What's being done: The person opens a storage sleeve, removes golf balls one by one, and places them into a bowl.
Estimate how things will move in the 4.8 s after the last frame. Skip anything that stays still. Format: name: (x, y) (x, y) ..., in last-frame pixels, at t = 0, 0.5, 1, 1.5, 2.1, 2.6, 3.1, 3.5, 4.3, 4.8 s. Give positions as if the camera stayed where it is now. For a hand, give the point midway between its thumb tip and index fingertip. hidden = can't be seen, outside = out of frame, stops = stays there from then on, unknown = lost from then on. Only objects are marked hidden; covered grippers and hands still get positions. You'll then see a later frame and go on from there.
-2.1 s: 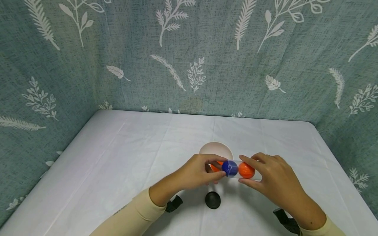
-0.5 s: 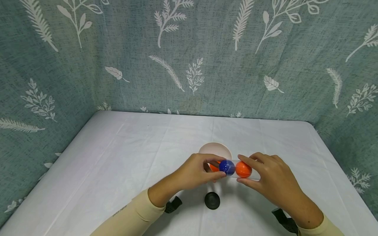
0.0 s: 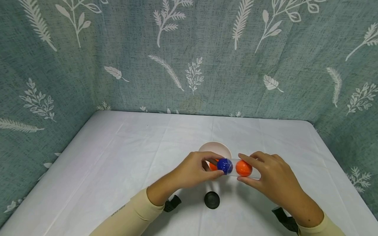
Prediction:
blue golf ball: (225, 167) (219, 161) (214, 158) (212, 158) (214, 153) stops
left hand: (219, 167) (214, 162) (209, 159) (207, 159) (208, 153) stops

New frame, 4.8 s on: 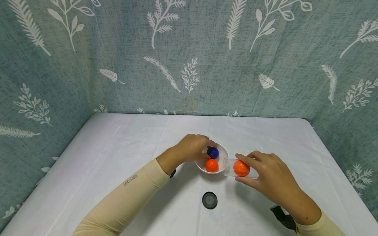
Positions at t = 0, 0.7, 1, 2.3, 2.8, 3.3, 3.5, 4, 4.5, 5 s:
orange golf ball: (241, 168) (241, 168) (241, 168) (238, 170) (238, 171) (238, 172) (238, 172) (233, 173) stops
left hand: (208, 153) (207, 153) (210, 156) (218, 169) (218, 171) stops

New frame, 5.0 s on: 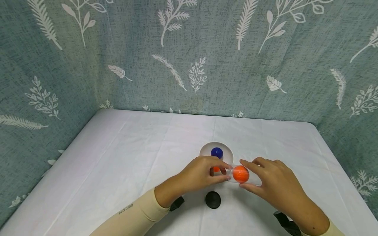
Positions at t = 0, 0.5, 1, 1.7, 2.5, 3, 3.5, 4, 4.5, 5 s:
orange golf ball: (240, 174) (241, 174) (238, 174) (239, 172) (237, 173) (233, 172) (231, 171) (230, 171) (228, 168) (222, 162)
left hand: (225, 174) (226, 174) (226, 173) (225, 173) (225, 173) (225, 171) (225, 171) (224, 171) (223, 169) (216, 163)

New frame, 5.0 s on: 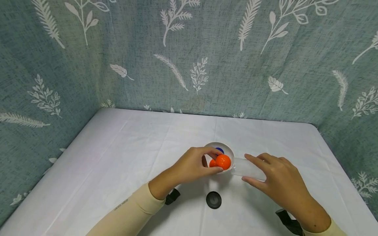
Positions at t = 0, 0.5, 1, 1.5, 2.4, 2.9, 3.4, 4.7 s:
orange golf ball: (223, 162) (214, 154) (212, 152) (212, 154) (210, 154) (210, 154) (210, 155) (209, 158)
left hand: (218, 163) (209, 154) (207, 152) (206, 154) stops

